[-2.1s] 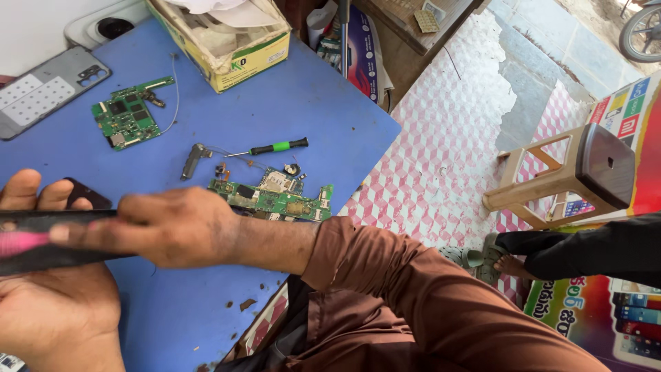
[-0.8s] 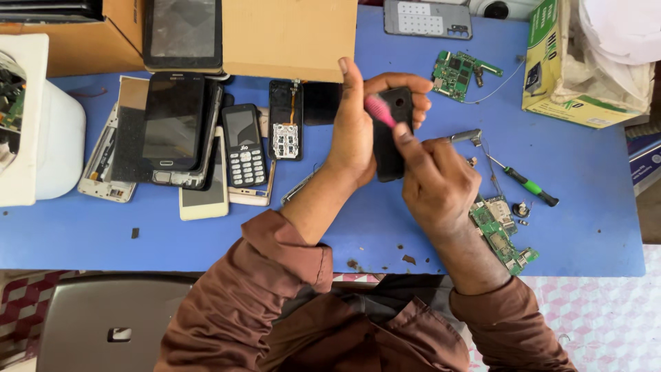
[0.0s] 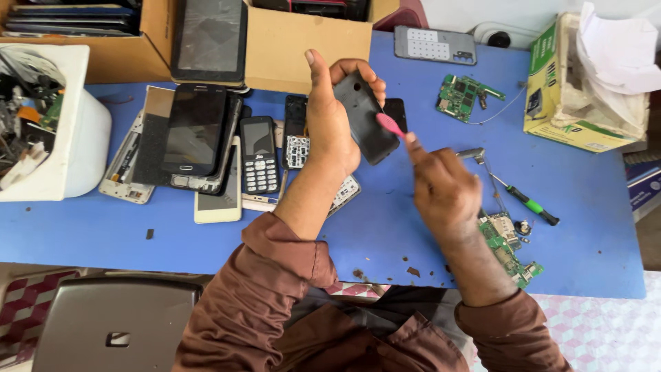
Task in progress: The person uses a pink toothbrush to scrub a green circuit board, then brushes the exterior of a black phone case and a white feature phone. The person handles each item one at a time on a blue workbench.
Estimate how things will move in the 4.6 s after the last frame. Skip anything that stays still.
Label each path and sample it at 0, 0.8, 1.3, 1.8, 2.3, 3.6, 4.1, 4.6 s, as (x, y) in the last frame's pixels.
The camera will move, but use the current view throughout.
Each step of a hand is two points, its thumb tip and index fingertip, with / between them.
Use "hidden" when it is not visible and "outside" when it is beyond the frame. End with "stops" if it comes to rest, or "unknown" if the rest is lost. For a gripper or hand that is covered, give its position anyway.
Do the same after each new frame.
pink toothbrush: (391, 126) (382, 137) (389, 191) (405, 221) (394, 221) (396, 231) (370, 231) (369, 234)
black phone back cover: (365, 118) (346, 94) (348, 183) (352, 227) (358, 209) (341, 191) (347, 189) (351, 197)
left hand: (303, 49)/(365, 76) (269, 33)/(326, 65) (295, 129)/(316, 157) (303, 181)/(324, 211) (320, 161)/(351, 176) (313, 164)/(352, 144) (314, 173)/(345, 145) (319, 182)/(356, 166)
right hand: (416, 161)/(403, 142) (417, 170)/(403, 150) (420, 223)/(406, 208) (429, 250)/(422, 245) (438, 244)/(417, 227) (425, 252)/(413, 238) (401, 251)/(394, 240) (402, 256)/(388, 243)

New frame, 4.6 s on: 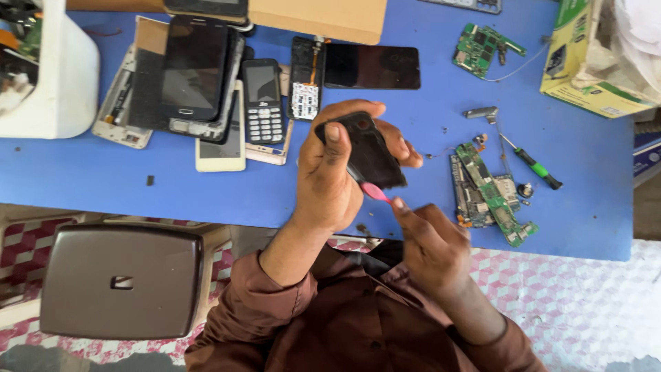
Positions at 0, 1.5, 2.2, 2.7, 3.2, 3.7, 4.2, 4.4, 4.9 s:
pink toothbrush: (377, 193) (391, 182) (386, 190) (398, 164) (382, 190) (401, 174) (417, 182) (406, 185) (405, 182)
black phone back cover: (367, 151) (348, 151) (373, 159) (391, 180) (393, 193) (386, 205) stops
left hand: (333, 133)/(374, 118) (325, 125)/(352, 105) (347, 130)/(359, 120) (380, 157)/(390, 127) (376, 172)/(402, 135) (365, 169)/(404, 158) (397, 184)/(400, 143) (400, 183)/(402, 138) (399, 182)/(413, 157)
right hand: (409, 217)/(397, 203) (418, 205)/(413, 193) (433, 208)/(420, 195) (433, 198)/(417, 176) (417, 206)/(406, 190) (429, 194)/(423, 189) (454, 201)/(440, 190) (441, 204)/(430, 199) (448, 212)/(432, 196)

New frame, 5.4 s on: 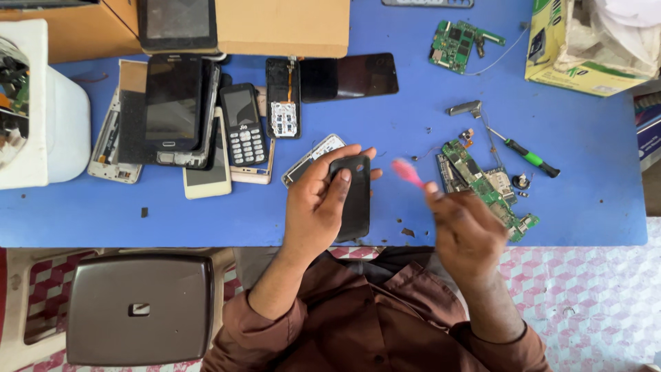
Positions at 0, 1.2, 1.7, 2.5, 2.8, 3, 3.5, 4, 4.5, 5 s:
pink toothbrush: (410, 175) (360, 212) (379, 204) (352, 222) (362, 222) (366, 204) (392, 190) (394, 192) (399, 185) (400, 183)
black phone back cover: (352, 198) (335, 164) (339, 177) (368, 219) (369, 223) (374, 230) (371, 222) (375, 212) (372, 211) (370, 207)
left hand: (350, 170)/(360, 146) (311, 145)/(318, 118) (312, 161)/(317, 131) (326, 199)/(375, 165) (353, 228)/(376, 168) (360, 234)/(374, 169) (357, 216)/(359, 154) (364, 199)/(372, 169) (365, 197)/(369, 169) (361, 194)/(365, 172)
right hand: (438, 194)/(429, 181) (402, 236)/(381, 220) (410, 229)/(394, 216) (399, 238)/(379, 226) (398, 234)/(380, 222) (404, 230)/(390, 216) (425, 217)/(411, 207) (435, 213)/(419, 199) (437, 215)/(422, 198) (435, 213)/(426, 193)

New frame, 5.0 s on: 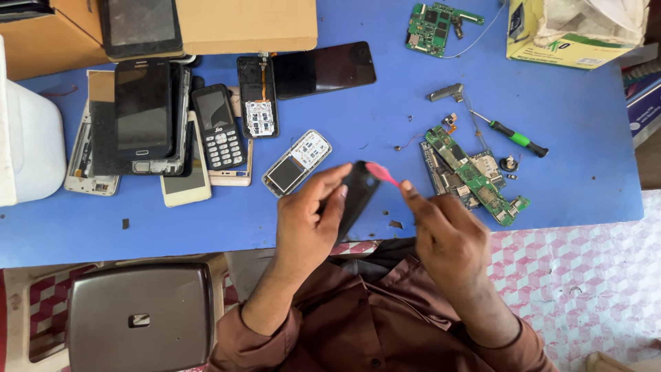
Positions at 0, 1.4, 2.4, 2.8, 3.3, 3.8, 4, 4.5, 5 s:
pink toothbrush: (382, 175) (388, 199) (367, 187) (387, 158) (371, 200) (348, 233) (334, 246) (346, 238) (362, 221)
black phone back cover: (353, 202) (366, 197) (357, 198) (357, 197) (335, 193) (326, 192) (319, 194) (310, 195) (311, 194)
left hand: (344, 189)/(346, 166) (354, 185)/(356, 164) (336, 178)/(379, 149) (338, 180)/(382, 156) (295, 174)/(346, 141) (286, 173)/(344, 152) (277, 181)/(336, 154) (257, 190)/(322, 169) (256, 186)/(328, 156)
right hand: (421, 203)/(408, 184) (435, 215)/(419, 205) (415, 206)/(396, 190) (413, 201)/(395, 189) (395, 238)/(376, 225) (385, 252)/(363, 238) (378, 261)/(361, 253) (382, 257)/(367, 249) (385, 251)/(375, 240)

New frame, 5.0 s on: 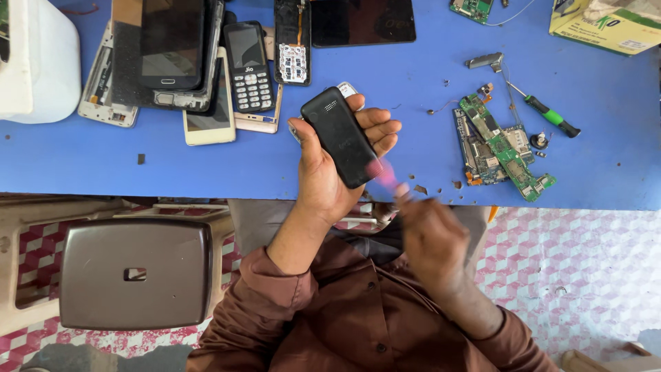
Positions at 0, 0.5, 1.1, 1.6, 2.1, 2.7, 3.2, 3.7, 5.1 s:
pink toothbrush: (385, 176) (385, 153) (388, 127) (380, 140) (382, 148) (382, 153) (421, 132) (377, 169) (367, 178)
black phone back cover: (341, 137) (353, 139) (376, 149) (376, 152) (382, 160) (377, 162) (394, 166) (378, 163) (367, 159)
left hand: (287, 122)/(362, 100) (308, 118)/(371, 83) (343, 126)/(383, 79) (344, 128)/(384, 84) (354, 137)/(396, 96) (355, 124)/(400, 107) (379, 159)/(418, 142) (343, 138)/(398, 120) (331, 126)/(391, 109)
right hand: (405, 207)/(398, 194) (411, 194)/(397, 175) (414, 170)/(405, 156) (414, 175)/(406, 164) (413, 176)/(405, 159) (413, 180)/(407, 159) (437, 170)/(440, 145) (421, 193)/(408, 175) (402, 201)/(387, 180)

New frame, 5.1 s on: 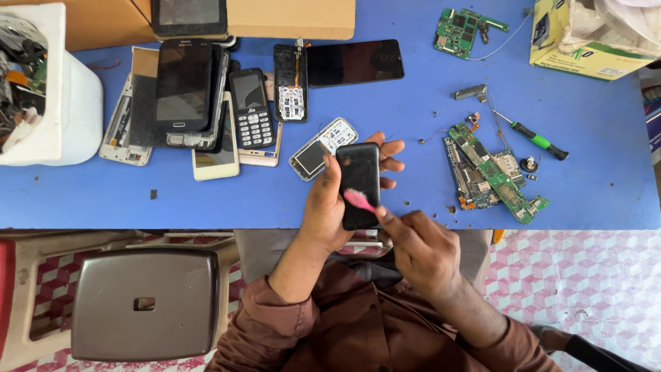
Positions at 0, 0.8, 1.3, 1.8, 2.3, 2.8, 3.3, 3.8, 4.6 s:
pink toothbrush: (362, 203) (353, 188) (390, 174) (367, 209) (359, 215) (361, 181) (371, 173) (398, 224) (591, 104)
black phone back cover: (359, 185) (357, 180) (363, 179) (350, 165) (342, 165) (355, 175) (367, 184) (394, 183) (544, 108)
left hand: (323, 157)/(380, 137) (302, 161)/(374, 128) (325, 161)/(382, 127) (313, 150)/(361, 120) (305, 160)/(344, 120) (324, 163)/(362, 118) (337, 172)/(377, 128) (377, 186)/(382, 123) (392, 184)/(388, 174)
right hand: (396, 223)/(379, 204) (387, 209)/(373, 191) (420, 208)/(406, 191) (404, 232)/(391, 212) (398, 236)/(381, 214) (402, 206)/(389, 191) (411, 198)/(398, 178) (390, 234)/(423, 181) (577, 123)/(595, 149)

